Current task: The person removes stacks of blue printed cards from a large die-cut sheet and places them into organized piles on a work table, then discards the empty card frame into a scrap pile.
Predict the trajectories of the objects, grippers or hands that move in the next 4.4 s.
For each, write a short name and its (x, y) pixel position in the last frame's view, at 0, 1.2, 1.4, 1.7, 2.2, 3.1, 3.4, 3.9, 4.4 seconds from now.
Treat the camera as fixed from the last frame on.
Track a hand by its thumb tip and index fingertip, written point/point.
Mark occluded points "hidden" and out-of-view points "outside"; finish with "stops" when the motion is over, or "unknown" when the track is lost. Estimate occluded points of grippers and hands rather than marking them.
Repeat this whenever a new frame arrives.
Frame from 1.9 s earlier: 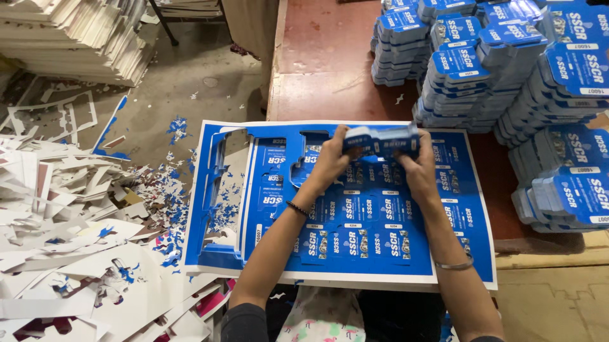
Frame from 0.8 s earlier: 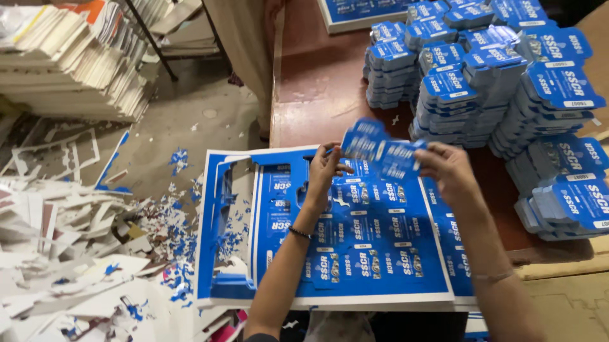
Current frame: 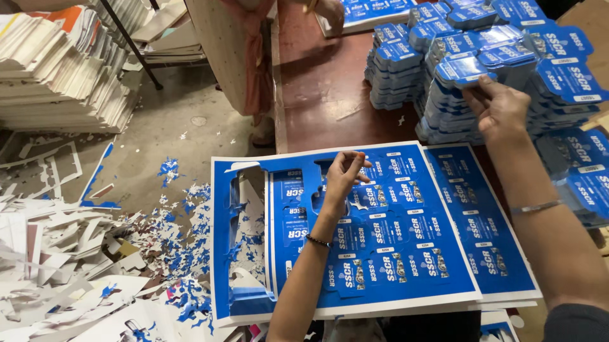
stack of blue printed cards: hidden hidden hidden hidden hidden (369, 190) (366, 192) (379, 190) (388, 184)
left hand: (361, 155)/(362, 157) (349, 159)/(353, 165) (333, 162)/(333, 168) (353, 168)/(353, 175) (347, 165)/(354, 169) (377, 186)/(363, 180) (381, 180)/(377, 165) (396, 182)/(383, 172) (401, 178)/(390, 166)
right hand: (485, 75)/(479, 78) (388, 117)/(395, 122) (412, 151)/(417, 148) (414, 150)/(422, 143) (340, 166)/(342, 150) (341, 156)/(348, 142) (333, 160)/(349, 147) (338, 163)/(358, 159) (375, 133)/(384, 147)

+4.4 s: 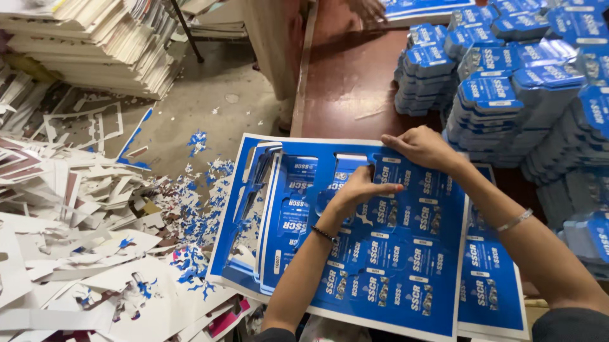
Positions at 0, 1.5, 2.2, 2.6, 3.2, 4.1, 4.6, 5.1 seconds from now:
large blue die-cut sheet bundle: (344, 233) (337, 228) (340, 234) (339, 233) (337, 246) stops
stack of blue printed cards: (388, 193) (394, 199) (413, 223) (318, 201) (311, 188) (382, 266) (385, 228) (367, 237)
left hand: (400, 190)/(394, 175) (398, 204)/(408, 188) (415, 241)/(433, 215) (288, 192)/(301, 178) (286, 170)/(296, 149) (365, 279)/(352, 248) (366, 251)/(360, 227) (361, 246)/(358, 229)
right hand: (385, 140)/(394, 155) (400, 149)/(398, 162) (389, 158)/(395, 162) (389, 158)/(398, 168) (394, 156)/(402, 157) (405, 276)/(407, 255) (417, 223)/(410, 210) (389, 250)/(388, 228)

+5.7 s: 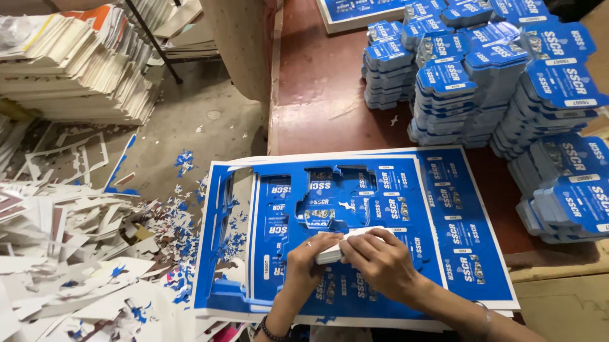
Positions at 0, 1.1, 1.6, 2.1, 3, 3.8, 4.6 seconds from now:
stack of blue printed cards: (347, 245) (332, 227) (326, 223) (339, 183) (384, 38) (392, 38) (388, 42)
left hand: (324, 258)/(338, 238) (328, 250)/(324, 233) (321, 242)/(320, 234) (322, 206)/(317, 197) (371, 42)/(368, 40) (376, 31)/(354, 32) (381, 208)/(367, 200)
right hand: (344, 255)/(343, 243) (363, 177)/(350, 197) (305, 175)/(297, 146) (363, 172)/(357, 171) (397, 150)/(392, 146) (393, 150)/(387, 146) (365, 179)/(378, 152)

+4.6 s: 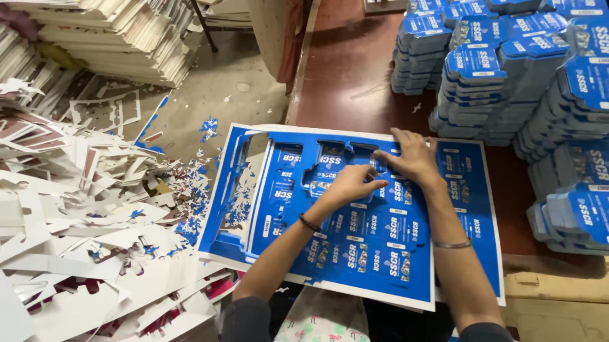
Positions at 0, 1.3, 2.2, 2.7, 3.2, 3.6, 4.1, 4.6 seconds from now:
large blue die-cut sheet bundle: (322, 214) (321, 211) (327, 210) (327, 204) (330, 200) (333, 199) (330, 202) (325, 204)
left hand: (387, 184)/(376, 176) (415, 174)/(404, 166) (416, 168)/(396, 176) (409, 146)/(410, 157) (422, 167)/(418, 165) (417, 166)/(415, 162) (408, 166)/(408, 162) (410, 167)/(410, 159)
right hand: (377, 155)/(395, 130) (355, 144)/(379, 136) (363, 149)/(383, 147) (417, 112)/(412, 141) (417, 111)/(421, 142) (408, 120)/(410, 133) (399, 123)/(398, 136) (391, 135)/(399, 140)

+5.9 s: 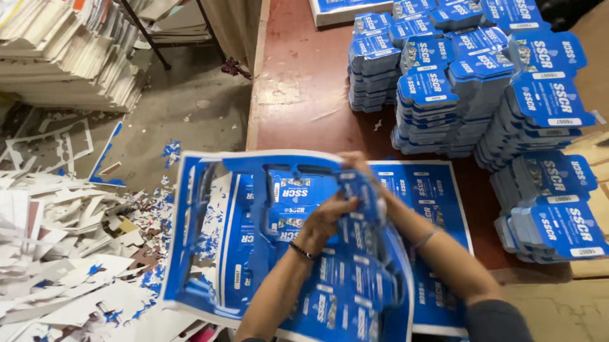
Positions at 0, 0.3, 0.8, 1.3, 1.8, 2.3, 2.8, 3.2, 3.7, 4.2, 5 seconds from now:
large blue die-cut sheet bundle: (290, 247) (305, 247) (297, 249) (299, 253) (290, 259) stops
stack of blue printed cards: (364, 209) (365, 207) (349, 231) (289, 241) (341, 266) (313, 263) (317, 261) (323, 250) (330, 205) (353, 36) (372, 32)
left hand: (353, 201)/(370, 188) (365, 227)/(378, 212) (359, 243)/(368, 232) (299, 228)/(296, 187) (348, 280)/(339, 265) (314, 273)/(296, 256) (309, 273)/(296, 253) (303, 249)/(306, 235) (335, 211)/(335, 206) (334, 43)/(330, 34) (362, 27)/(355, 24)
right hand: (339, 166)/(341, 179) (332, 160)/(340, 162) (330, 158)/(342, 163) (334, 158)/(348, 159) (350, 271)/(330, 249) (336, 264)/(337, 238) (349, 262)/(347, 240) (364, 239)/(361, 223) (362, 206)/(355, 190) (379, 187)/(376, 176) (370, 195)/(367, 182)

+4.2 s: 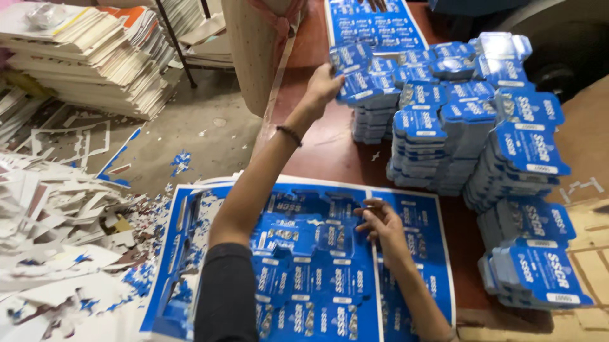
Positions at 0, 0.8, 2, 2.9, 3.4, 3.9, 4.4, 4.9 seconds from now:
large blue die-cut sheet bundle: (266, 271) (266, 271) (270, 269) (257, 267) (257, 265) (278, 266) (273, 268) (268, 250)
stack of blue printed cards: (360, 73) (378, 73) (375, 84) stops
stack of blue printed cards: hidden hidden (357, 269) (327, 255) (326, 268) outside (326, 315) (377, 303)
left hand: (343, 77)/(341, 69) (371, 67)/(365, 65) (341, 289)/(340, 240) (299, 212)/(306, 209) (300, 215)/(306, 225) (324, 221)/(315, 222) (396, 256)/(381, 254) (368, 199)/(354, 202)
right hand: (367, 214)/(365, 203) (357, 220)/(356, 207) (351, 233)/(383, 219) (307, 227)/(320, 241) (343, 250)/(344, 263) outside (328, 305)/(332, 300) (404, 309)/(417, 315)

